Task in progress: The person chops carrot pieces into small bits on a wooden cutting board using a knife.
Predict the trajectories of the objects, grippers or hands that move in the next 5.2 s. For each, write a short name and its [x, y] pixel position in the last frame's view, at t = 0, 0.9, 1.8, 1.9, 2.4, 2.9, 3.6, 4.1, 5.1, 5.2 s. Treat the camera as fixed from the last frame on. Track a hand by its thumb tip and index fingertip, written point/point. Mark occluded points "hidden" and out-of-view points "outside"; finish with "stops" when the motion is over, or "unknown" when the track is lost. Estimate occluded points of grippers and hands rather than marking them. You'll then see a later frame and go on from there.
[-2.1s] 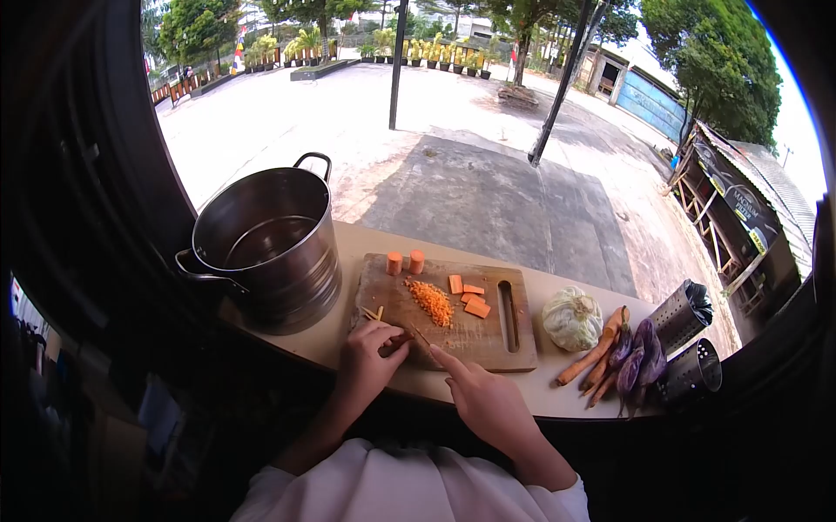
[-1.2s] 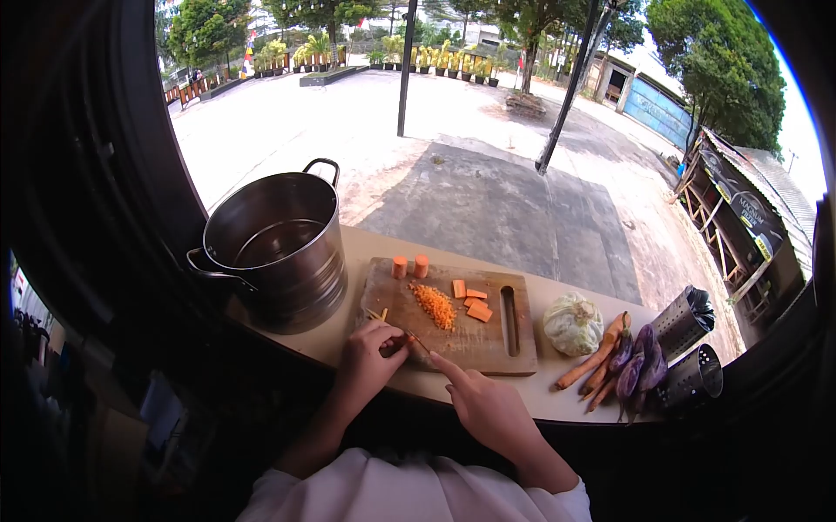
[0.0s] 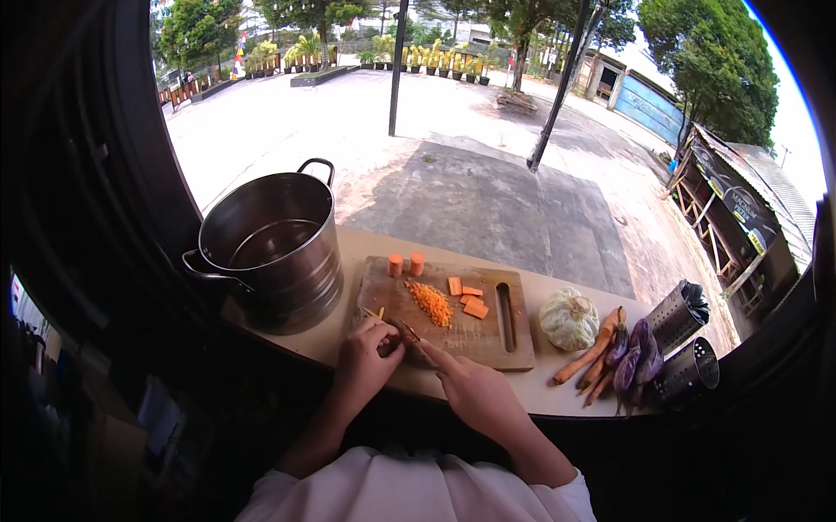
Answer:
small kitchen knife: [414, 339] [411, 341] [408, 336] [415, 333] [418, 339] [419, 343] [428, 341] [427, 350] stops
right hand: [440, 379]/[428, 342] [442, 388]/[429, 348] [440, 381]/[427, 342] [444, 380]/[431, 341] [449, 388]/[437, 349] [448, 390]/[436, 350] [455, 387]/[444, 349] [458, 396]/[445, 358] stops

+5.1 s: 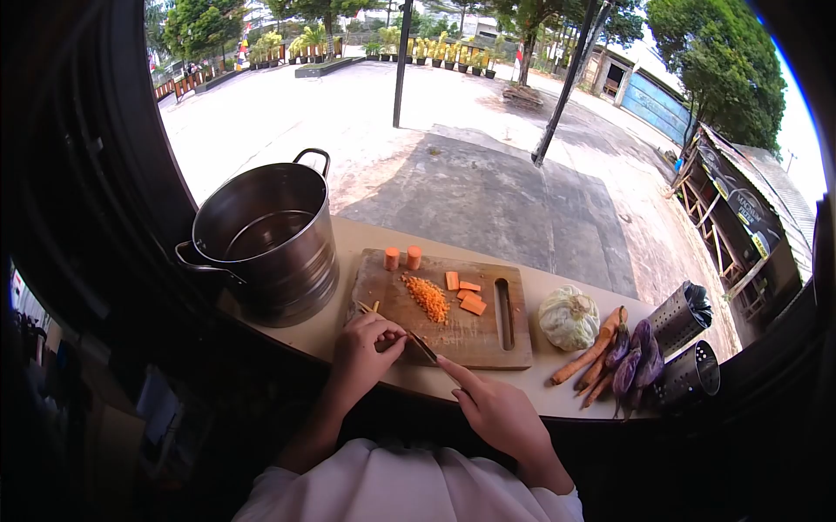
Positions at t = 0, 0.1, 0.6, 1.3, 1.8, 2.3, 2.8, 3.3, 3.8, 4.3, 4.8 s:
small kitchen knife: [425, 348] [424, 347] [420, 341] [413, 332] [411, 341] [412, 341] [412, 343] [410, 343] [409, 341] [412, 330] [418, 340]
left hand: [402, 340]/[399, 336] [402, 340]/[399, 336] [397, 340]/[395, 334] [396, 341]/[392, 333] [396, 342]/[394, 333] [396, 342]/[394, 334] [397, 342]/[394, 334] [395, 342]/[393, 333] [393, 341]/[390, 334] [393, 337]/[390, 332] [390, 331]/[398, 317]
right hand: [457, 397]/[444, 356] [456, 398]/[443, 358] [450, 391]/[438, 350] [439, 382]/[430, 342] [442, 389]/[431, 349] [442, 392]/[432, 352] [440, 394]/[432, 352] [437, 392]/[428, 351] [436, 392]/[427, 351] [436, 383]/[428, 343] [452, 378]/[432, 349]

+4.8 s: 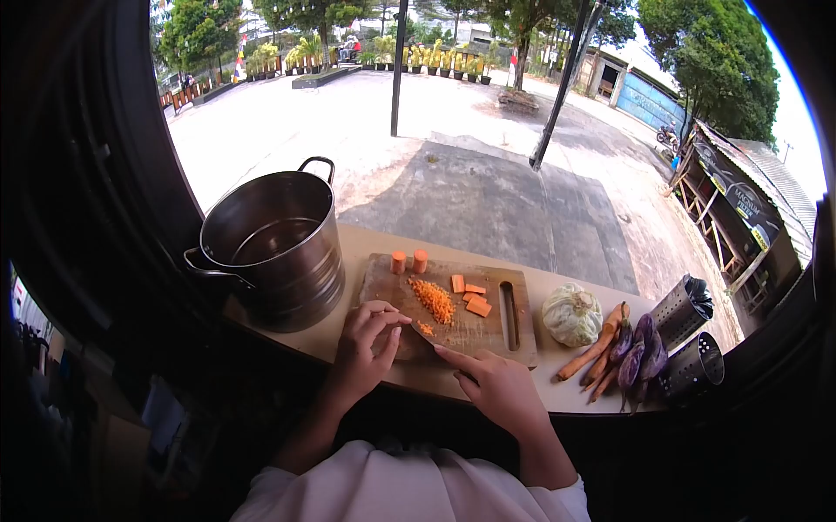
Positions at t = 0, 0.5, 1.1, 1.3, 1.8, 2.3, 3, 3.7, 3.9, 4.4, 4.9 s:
small kitchen knife: [426, 341] [453, 329] [533, 331] [533, 328] [517, 315] [444, 345] [434, 345] [428, 344] [425, 341] [427, 344] [425, 334]
thin carrot strip: [383, 309] [383, 309] [383, 309] [383, 310] [400, 324] [408, 333] stops
left hand: [398, 333]/[406, 319] [442, 342]/[439, 301] [386, 326]/[376, 308] [384, 321]/[377, 308] [404, 326]/[400, 324] [409, 337]/[406, 323] [407, 336]/[406, 331] stops
right hand: [460, 377]/[440, 348] [478, 367]/[463, 340] [523, 348]/[534, 321] [523, 348]/[534, 322] [515, 350]/[522, 323] [468, 392]/[462, 354] [459, 388]/[451, 356] [457, 388]/[446, 355] [452, 380]/[440, 349] [457, 387]/[444, 354] [450, 374]/[437, 341]

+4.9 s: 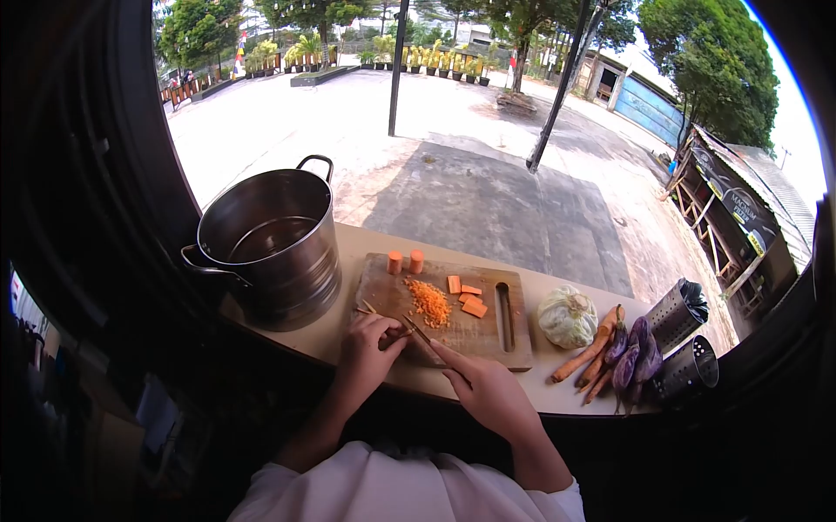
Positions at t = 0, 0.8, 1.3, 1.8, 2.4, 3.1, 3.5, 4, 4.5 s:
small kitchen knife: [421, 334] [415, 337] [409, 325] [409, 327] [412, 338] [411, 339] [407, 341] stops
left hand: [403, 341]/[399, 331] [400, 340]/[393, 333] [395, 341]/[391, 334] [397, 342]/[392, 334] [393, 356]/[396, 342] [392, 353]/[394, 343] unknown

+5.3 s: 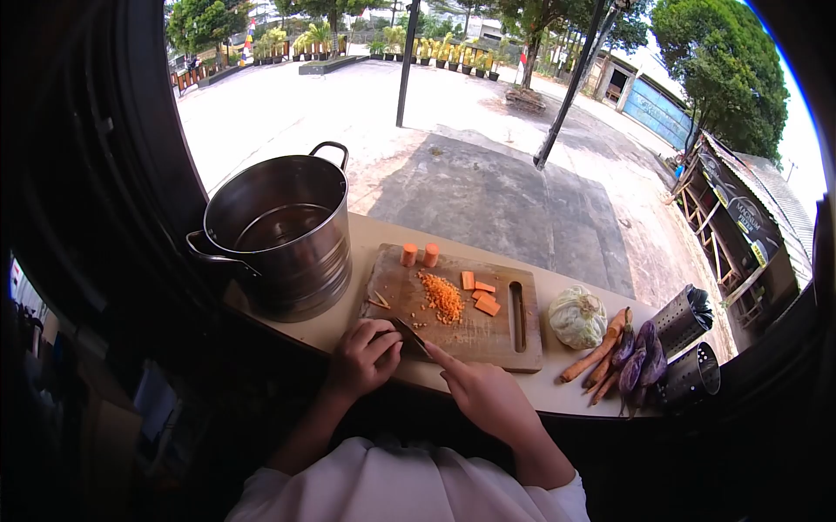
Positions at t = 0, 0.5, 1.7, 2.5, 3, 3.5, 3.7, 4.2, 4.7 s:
thin carrot strips: [380, 301] [380, 301] [380, 301] [383, 302] [399, 318] [406, 325] stops
left hand: [398, 345]/[398, 336] [398, 344]/[396, 336] [397, 344]/[396, 337] [378, 310]/[383, 296] [396, 325]/[394, 320] [401, 330]/[401, 322] stops
right hand: [445, 379]/[429, 341] [448, 380]/[432, 343] [441, 376]/[425, 340] [462, 365]/[448, 332] [462, 380]/[449, 346] [460, 382]/[444, 351] [457, 374]/[441, 347] [460, 380]/[443, 349] [459, 380]/[443, 348]

